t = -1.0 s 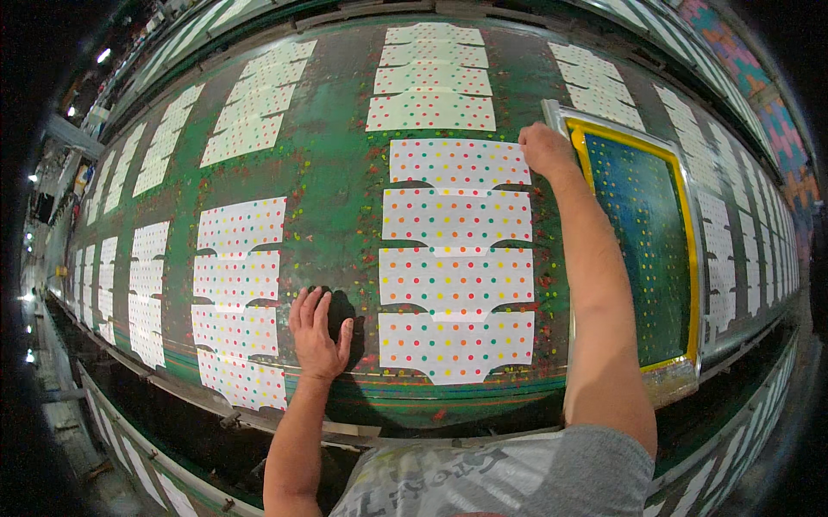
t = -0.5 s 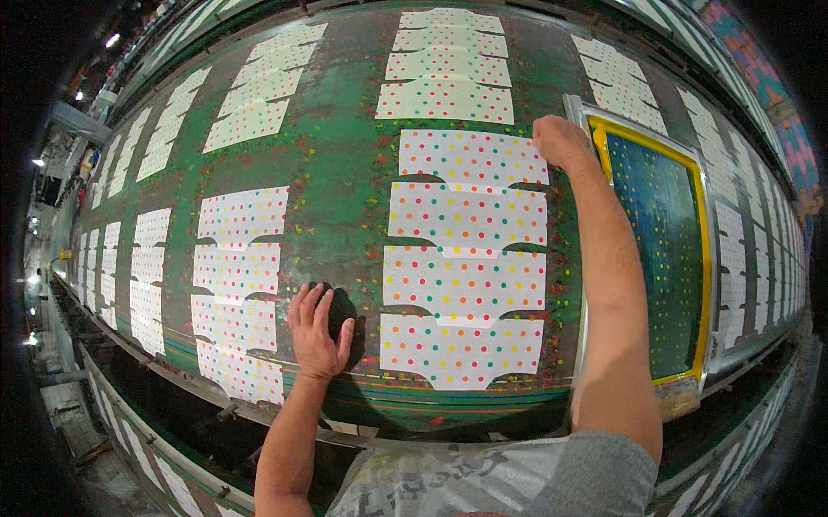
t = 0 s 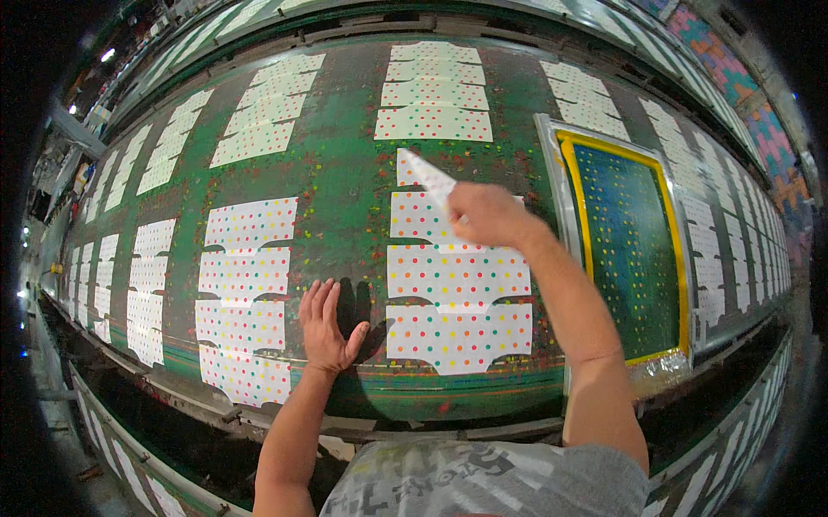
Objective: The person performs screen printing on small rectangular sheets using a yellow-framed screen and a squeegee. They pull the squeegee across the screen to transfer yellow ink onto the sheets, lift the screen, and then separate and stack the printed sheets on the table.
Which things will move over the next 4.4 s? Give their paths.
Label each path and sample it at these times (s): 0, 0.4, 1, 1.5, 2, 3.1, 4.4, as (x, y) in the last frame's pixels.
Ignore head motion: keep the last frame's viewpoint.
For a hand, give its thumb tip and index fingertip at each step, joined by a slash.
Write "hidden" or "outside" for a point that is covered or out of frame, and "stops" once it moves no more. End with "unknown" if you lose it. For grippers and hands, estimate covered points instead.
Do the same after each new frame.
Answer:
white polka-dot fabric sheet: (437, 185) (377, 369) (460, 403) (469, 390) stops
yellow-framed printing screen: (624, 248) (624, 248) (624, 248) (624, 248) (624, 248) (608, 262) (671, 257)
left hand: (364, 321)/(336, 285) (360, 332)/(364, 318) (390, 380)/(388, 361) (348, 378)/(343, 365) (434, 346)/(434, 334) (516, 285)/(504, 278) (641, 275)/(633, 273)
right hand: (458, 222)/(461, 218) (418, 421)/(422, 415) (540, 386)/(543, 382) (540, 425)/(544, 419) (550, 472)/(541, 469) (689, 332)/(697, 318) (726, 308)/(726, 301)

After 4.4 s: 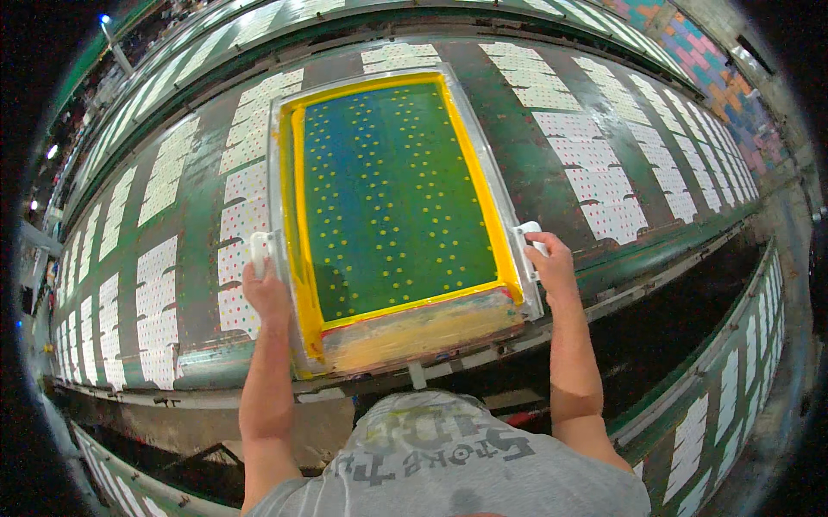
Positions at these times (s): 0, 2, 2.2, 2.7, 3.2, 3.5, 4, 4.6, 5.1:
yellow-framed printing screen: (396, 209) (452, 217) (452, 211) (452, 212) (444, 212) (437, 209) (436, 211) (445, 217) (455, 216)
wooden squeegee: (420, 332) (494, 299) (497, 314) (485, 296) (440, 157) (426, 117) (422, 104) (458, 190) (493, 297)
left hand: (265, 257)/(264, 258) (344, 262)/(326, 243) (342, 229)/(325, 218) (338, 224)/(332, 224) (332, 237)/(327, 236) (332, 240)/(329, 239) (332, 240)/(326, 237) (334, 230)/(329, 230) (333, 221)/(330, 221)
right hand: (526, 249)/(527, 237) (504, 307)/(487, 295) (509, 314)/(489, 306) (494, 297)/(472, 283) (445, 157)/(429, 151) (426, 114)/(410, 109) (425, 104)/(414, 99) (463, 193)/(446, 185) (495, 302)/(477, 295)

